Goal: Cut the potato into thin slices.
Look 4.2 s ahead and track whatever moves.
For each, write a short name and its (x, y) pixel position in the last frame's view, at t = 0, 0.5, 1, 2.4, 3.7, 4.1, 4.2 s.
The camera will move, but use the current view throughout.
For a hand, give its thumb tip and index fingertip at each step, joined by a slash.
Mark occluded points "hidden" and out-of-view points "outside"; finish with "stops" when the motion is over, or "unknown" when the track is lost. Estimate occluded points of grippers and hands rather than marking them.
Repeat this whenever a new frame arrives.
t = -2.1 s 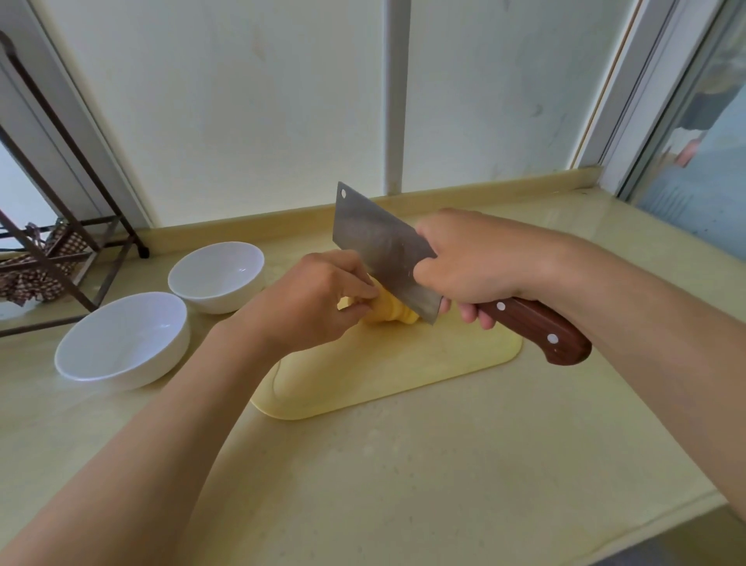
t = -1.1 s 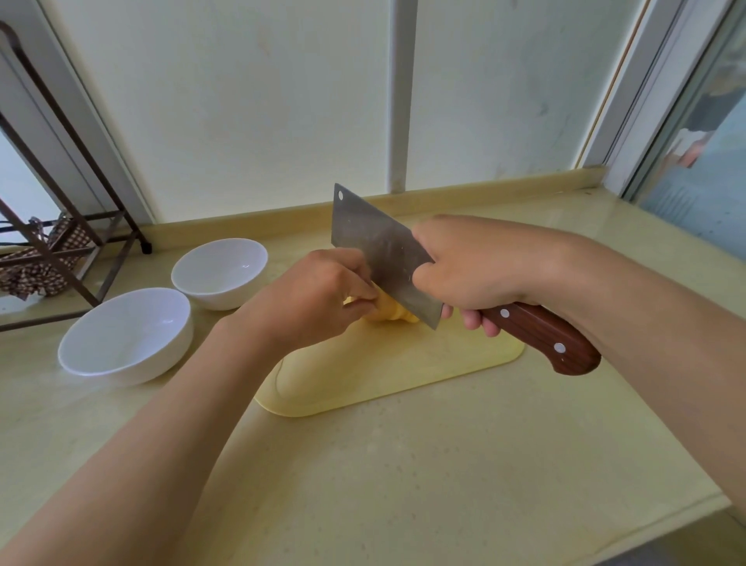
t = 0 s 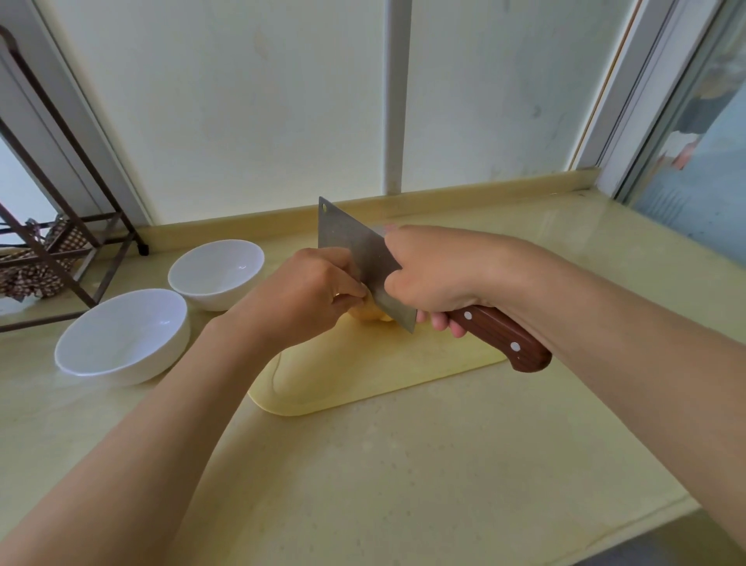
cleaver with wooden handle: (388, 278) (383, 279) (374, 303) (385, 272) (354, 293) stops
sliced potato: (368, 310) (365, 307) (356, 311) (350, 304) (319, 313) stops
left hand: (357, 298)/(368, 298) (353, 298)/(366, 294) (346, 300)/(356, 298) (339, 296)/(339, 300) (319, 318)/(311, 298) (314, 308)/(316, 301) (312, 306)/(316, 301)
right hand: (410, 277)/(401, 272) (405, 282)/(403, 277) (395, 299)/(391, 308) (402, 277)/(387, 265) (373, 301)/(365, 298) (375, 295)/(368, 299) (373, 297)/(369, 303)

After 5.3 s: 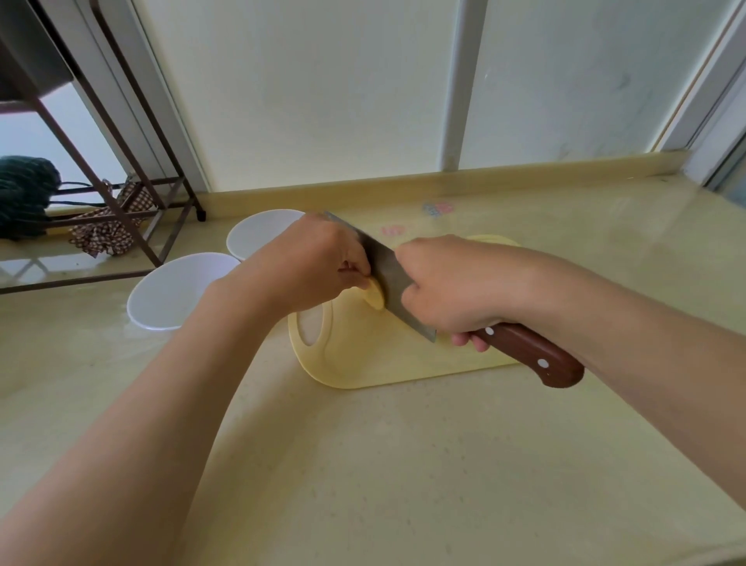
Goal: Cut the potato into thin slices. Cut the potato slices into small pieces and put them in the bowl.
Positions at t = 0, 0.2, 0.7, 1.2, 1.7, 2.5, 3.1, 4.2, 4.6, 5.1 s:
cleaver with wooden handle: (404, 286) (396, 289) (435, 258) (466, 236) (496, 232) (561, 239) (546, 261) (446, 287) (484, 281) (502, 247)
sliced potato: (373, 293) (373, 292) (385, 286) (426, 285) (426, 285) (426, 285) (426, 285) (398, 275) (400, 281) (407, 295)
round potato slice: hidden hidden hidden (381, 278) (396, 283) (402, 275) (402, 275) hidden hidden hidden
left hand: (365, 280)/(368, 280) (366, 279)/(369, 278) (361, 279)/(360, 274) (370, 275)/(373, 261) (405, 305)/(390, 292) (399, 283)/(402, 265) (411, 308)/(408, 251) (420, 288)/(404, 215) (410, 283)/(399, 222) (414, 251)/(410, 238)
right hand: (424, 285)/(421, 293) (416, 287)/(411, 294) (457, 260)/(445, 262) (484, 240)/(461, 242) (506, 239)/(492, 240) (577, 246)/(549, 246) (560, 262)/(532, 261) (458, 293)/(435, 254) (496, 281)/(476, 283) (518, 253)/(499, 258)

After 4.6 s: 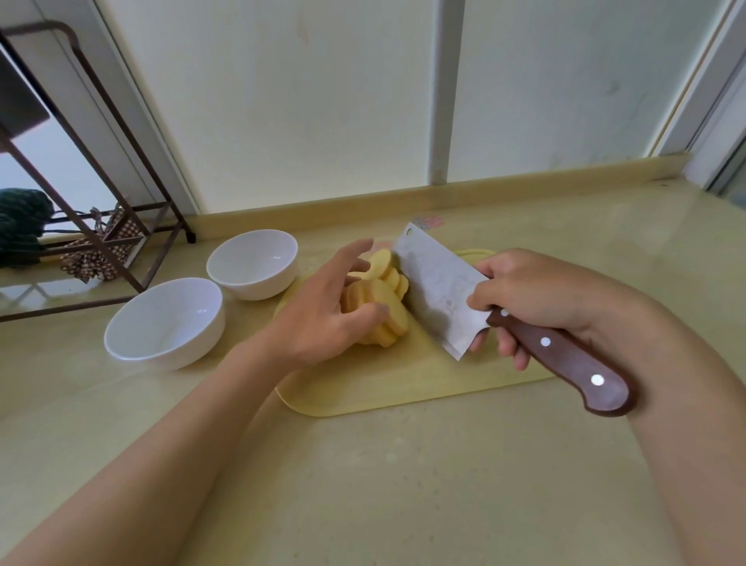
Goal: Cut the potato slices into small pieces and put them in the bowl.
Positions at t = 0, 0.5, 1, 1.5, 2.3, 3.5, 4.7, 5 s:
cleaver with wooden handle: (464, 301) (482, 265) (495, 252) (505, 253) (492, 261) (496, 257) (524, 249) (528, 244)
sliced potato: (377, 303) (381, 318) stops
round potato slice: hidden hidden hidden hidden hidden (331, 307) (441, 315) (463, 316)
left hand: (386, 306)/(376, 242) (388, 273)/(387, 258) (431, 304)/(397, 281) (415, 282)/(407, 252) (319, 313)/(331, 296) (331, 309)/(321, 308) (494, 307)/(464, 321) (445, 284)/(438, 287)
right hand: (476, 301)/(456, 303) (498, 271)/(480, 276) (512, 264)/(490, 255) (527, 270)/(504, 269) (517, 274)/(491, 276) (518, 273)/(493, 273) (552, 266)/(520, 250) (558, 265)/(530, 240)

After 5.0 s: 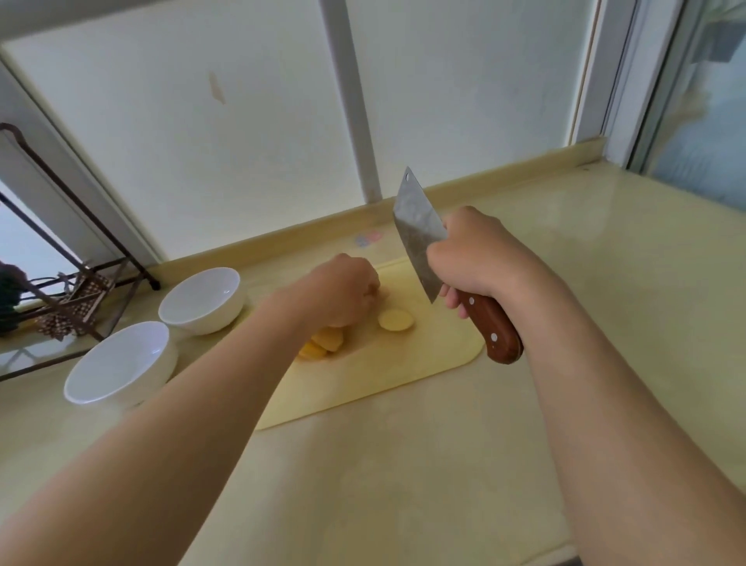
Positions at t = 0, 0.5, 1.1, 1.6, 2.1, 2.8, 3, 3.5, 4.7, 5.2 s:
cleaver with wooden handle: (428, 247) (427, 246) (442, 236) (440, 262) (451, 283) (440, 301) (403, 267) (471, 257) (480, 241) (477, 245)
small potato end piece: hidden hidden (407, 284) (418, 294) (420, 296) (412, 286) (409, 283) (403, 275) hidden hidden
left hand: (373, 293)/(372, 297) (378, 286)/(380, 287) (399, 280)/(408, 273) (401, 301)/(402, 311) (415, 302)/(417, 308) (414, 305)/(420, 310) (411, 309)/(413, 318) (405, 295)/(403, 310) (390, 285)/(414, 293) (407, 296)/(399, 310)
right hand: (450, 262)/(434, 243) (453, 260)/(438, 257) (468, 252)/(453, 240) (464, 270)/(446, 260) (471, 285)/(448, 287) (460, 306)/(456, 310) (429, 285)/(426, 290) (485, 257)/(467, 255) (492, 248)/(485, 248) (490, 252)/(476, 251)

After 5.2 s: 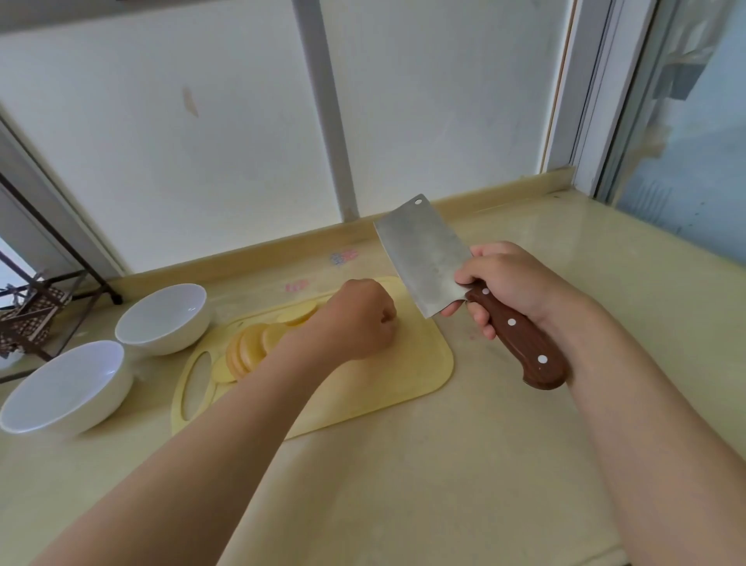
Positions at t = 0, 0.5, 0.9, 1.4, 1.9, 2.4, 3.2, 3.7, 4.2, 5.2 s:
cleaver with wooden handle: (448, 271) (452, 270) (451, 270) (450, 273) (445, 288) (448, 292) (447, 303) (426, 307) (433, 316) (473, 296)
small potato end piece: hidden (386, 319) (385, 318) (385, 320) (390, 321) (401, 319) (405, 320) hidden hidden (402, 315)
left hand: (378, 319)/(369, 333) (363, 298)/(381, 299) (368, 309)/(378, 301) (374, 303)/(387, 301) (381, 320)/(372, 332) (378, 316)/(387, 323) (394, 318)/(403, 319) (390, 317)/(398, 324) (389, 315)/(400, 319) (392, 318)/(392, 312)
right hand: (460, 279)/(447, 276) (463, 278)/(453, 277) (464, 278)/(451, 277) (465, 282)/(454, 281) (461, 295)/(446, 296) (464, 296)/(446, 297) (469, 308)/(449, 306) (442, 309)/(423, 302) (448, 321)/(431, 296) (485, 298)/(468, 301)

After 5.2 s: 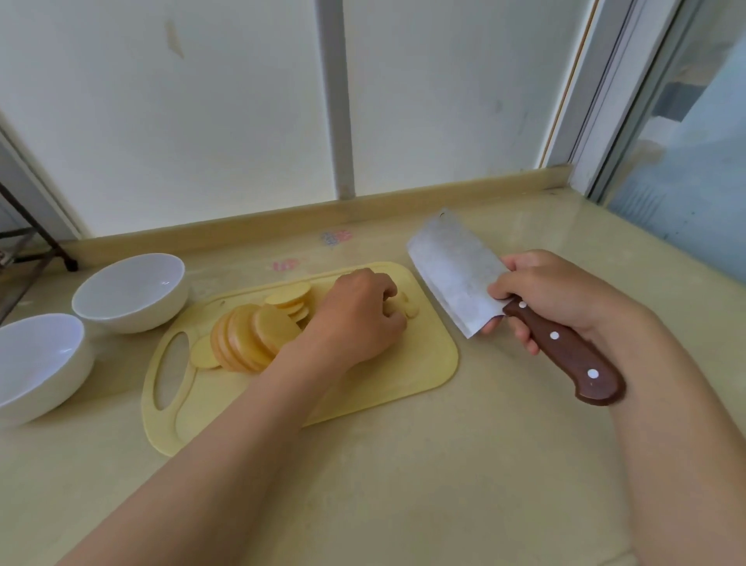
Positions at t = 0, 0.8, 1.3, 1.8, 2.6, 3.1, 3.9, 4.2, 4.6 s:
cleaver with wooden handle: (481, 289) (467, 340) (465, 338) (372, 278) (264, 267) (314, 262) (445, 312) stops
round potato slice: (360, 325) (360, 325) (360, 325) (360, 325) (360, 325) (360, 325) (372, 314) (392, 318) (397, 318)
left hand: (395, 307)/(393, 300) (404, 302)/(397, 311) (391, 299)/(392, 315) (288, 240)/(290, 258) (99, 262)/(121, 266) (126, 254)/(158, 252) (369, 313)/(363, 320) (388, 324)/(389, 320) (394, 328)/(388, 332)
right hand: (494, 292)/(475, 294) (478, 353)/(472, 350) (473, 350)/(459, 350) (375, 285)/(373, 279) (278, 274)/(274, 276) (334, 272)/(330, 273) (460, 324)/(455, 319) (457, 326)/(446, 323) (455, 325)/(445, 325)

